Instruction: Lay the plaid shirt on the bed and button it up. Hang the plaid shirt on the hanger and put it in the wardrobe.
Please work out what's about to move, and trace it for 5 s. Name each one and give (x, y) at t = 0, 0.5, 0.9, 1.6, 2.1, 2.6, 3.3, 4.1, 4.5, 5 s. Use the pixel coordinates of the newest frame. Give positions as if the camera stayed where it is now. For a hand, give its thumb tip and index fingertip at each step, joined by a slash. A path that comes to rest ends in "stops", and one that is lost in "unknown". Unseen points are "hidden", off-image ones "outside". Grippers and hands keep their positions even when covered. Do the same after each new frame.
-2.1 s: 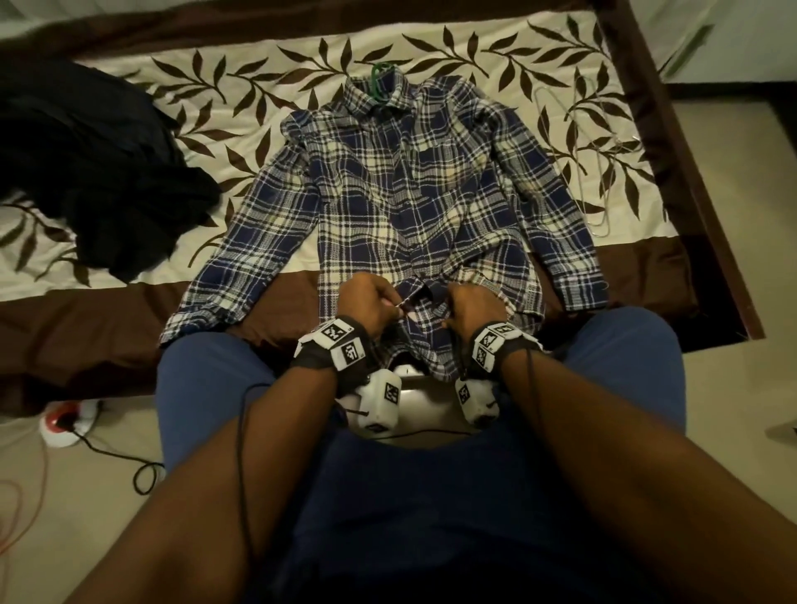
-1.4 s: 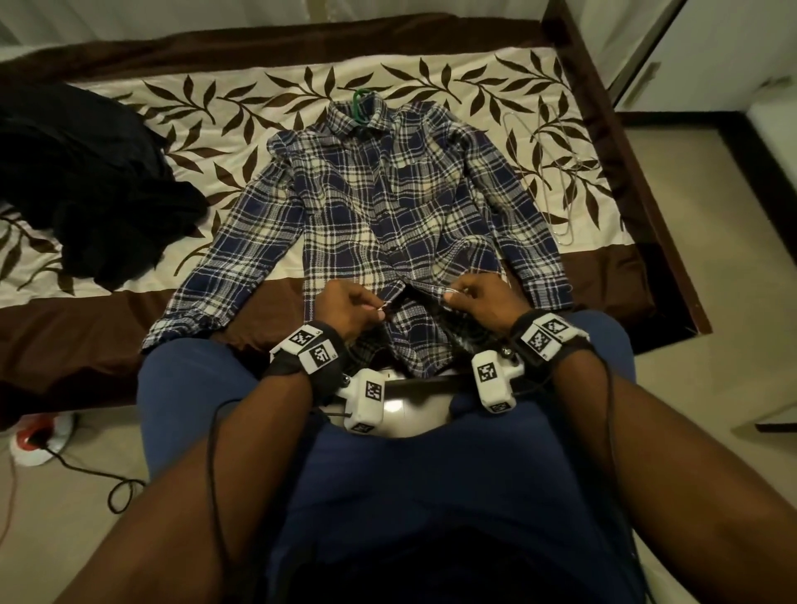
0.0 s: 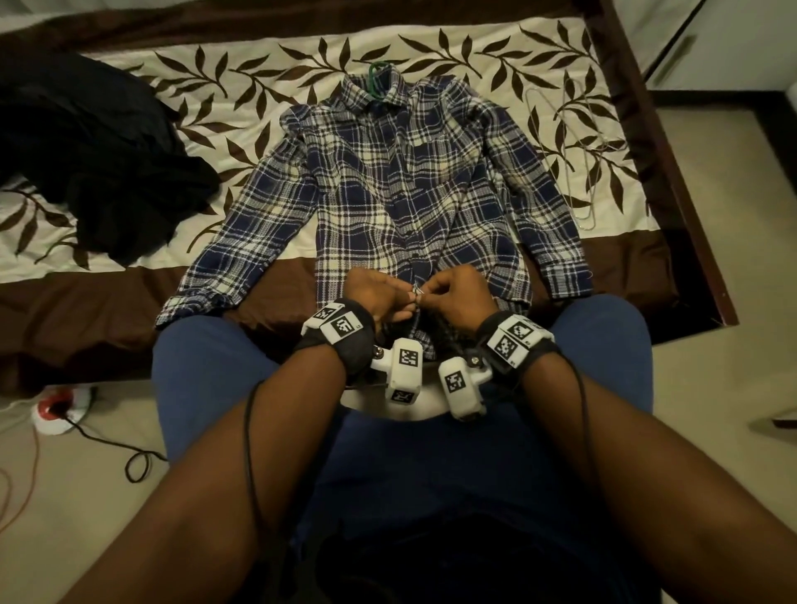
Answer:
blue and white plaid shirt: (405, 199) (403, 197) (404, 194) (403, 193) (403, 194) (401, 196) (402, 203) (391, 206) (395, 206) (374, 121)
green plastic hanger: (374, 82) (374, 82) (374, 82) (374, 82) (374, 82) (374, 82) (374, 82) (374, 82) (374, 87) outside
left hand: (407, 299)/(409, 297) (410, 277)/(409, 289) (420, 279)/(416, 283) (420, 280)/(411, 270) (412, 282)/(410, 266) (403, 295)/(407, 270) (392, 327)/(396, 339) (293, 148)/(271, 152) (294, 152)/(280, 154) (221, 109)/(216, 106)
right hand: (419, 298)/(423, 301) (413, 299)/(422, 296) (414, 293)/(428, 287) (428, 276)/(425, 273) (428, 277)/(425, 276) (407, 312)/(427, 277) (453, 300)/(445, 294) (429, 106)/(427, 99) (375, 62)/(386, 55) outside

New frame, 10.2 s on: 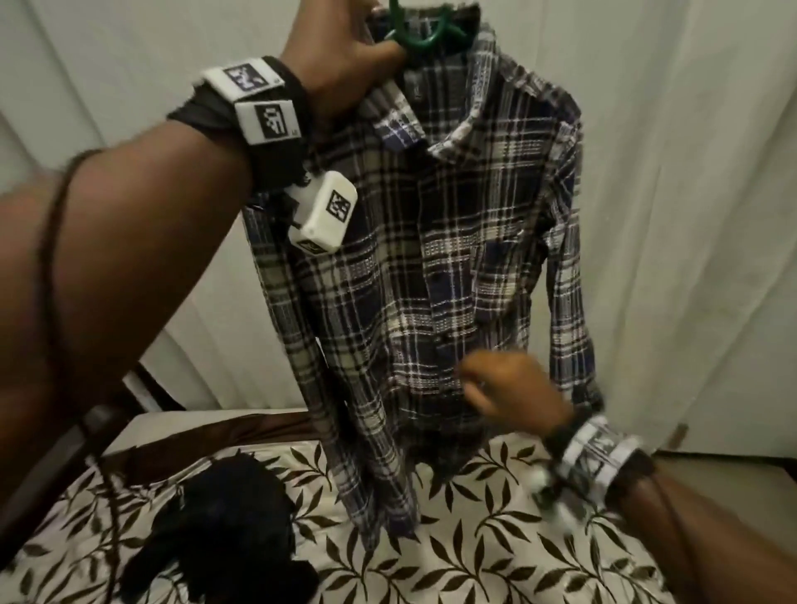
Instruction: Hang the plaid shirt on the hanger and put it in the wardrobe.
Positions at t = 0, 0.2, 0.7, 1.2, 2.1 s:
blue and white plaid shirt: (423, 274) (447, 244) (460, 288) (645, 315) outside
green plastic hanger: (417, 31) (466, 13) (473, 51) (696, 101) outside
left hand: (415, 34)/(403, 14) (432, 17)/(414, 46) (478, 63)/(441, 77) (721, 115)/(674, 115) outside
right hand: (464, 374)/(460, 374) (360, 287)/(366, 226) (499, 389)/(504, 390) outside unknown

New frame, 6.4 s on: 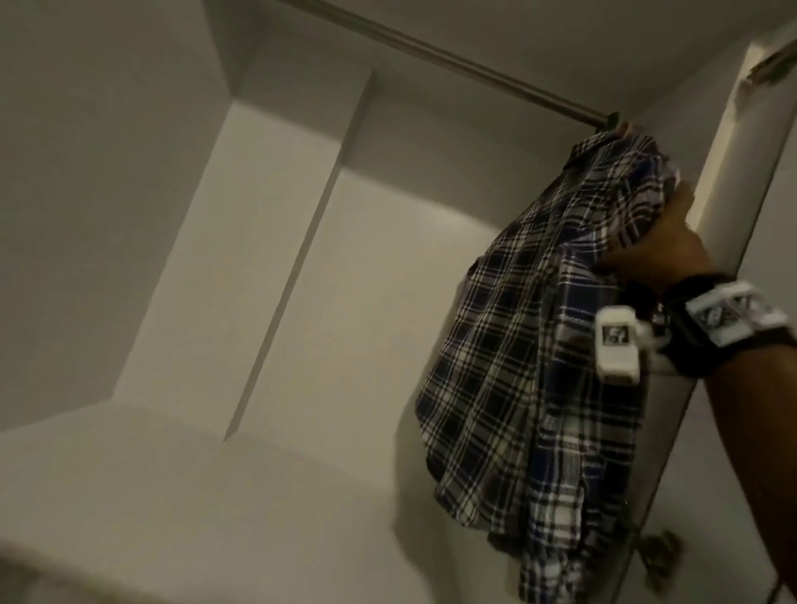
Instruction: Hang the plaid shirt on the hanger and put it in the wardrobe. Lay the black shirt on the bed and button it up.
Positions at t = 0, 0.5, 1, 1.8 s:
blue and white plaid shirt: (554, 349) (541, 333) hidden hidden

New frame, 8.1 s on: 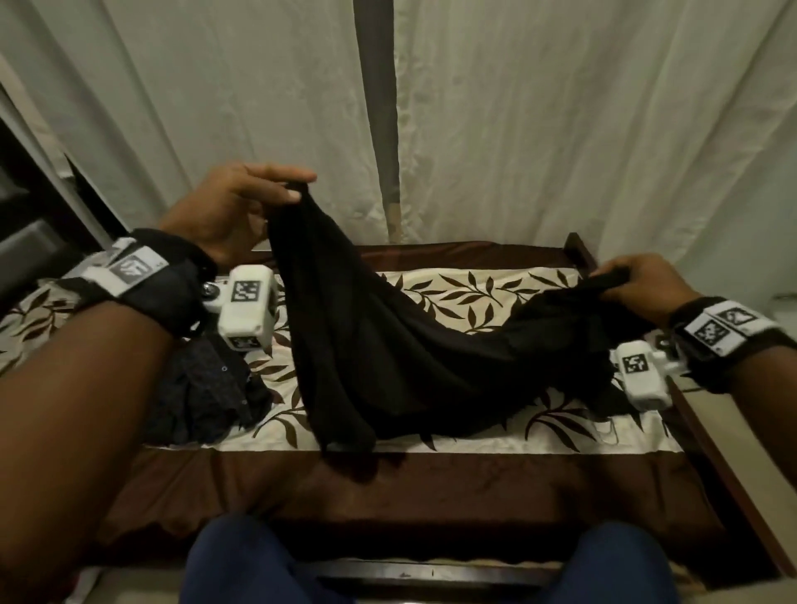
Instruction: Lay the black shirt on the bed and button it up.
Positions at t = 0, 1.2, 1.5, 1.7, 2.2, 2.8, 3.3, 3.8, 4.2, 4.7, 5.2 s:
black shirt: (430, 367) (437, 393) (443, 397) (412, 378) (434, 303) (439, 290) (439, 300) (464, 405) (437, 395) (417, 410) (432, 367)
left hand: (292, 205)/(315, 181) (404, 228)/(402, 246) (448, 310)/(452, 294) (432, 240)/(450, 229) (279, 147)/(274, 143) (257, 141)/(265, 143) (276, 139)/(270, 167) (493, 354)/(470, 294) (425, 314)/(449, 310) (420, 320)/(441, 321) (451, 307)/(467, 301)
right hand: (599, 303)/(589, 286) (460, 283)/(457, 272) (446, 283)/(453, 276) (449, 327)/(452, 313) (594, 209)/(589, 208) (592, 173)/(579, 187) (596, 167)/(575, 186) (485, 269)/(477, 272) (474, 289)/(453, 277) (472, 312)/(445, 296) (465, 392)/(456, 394)

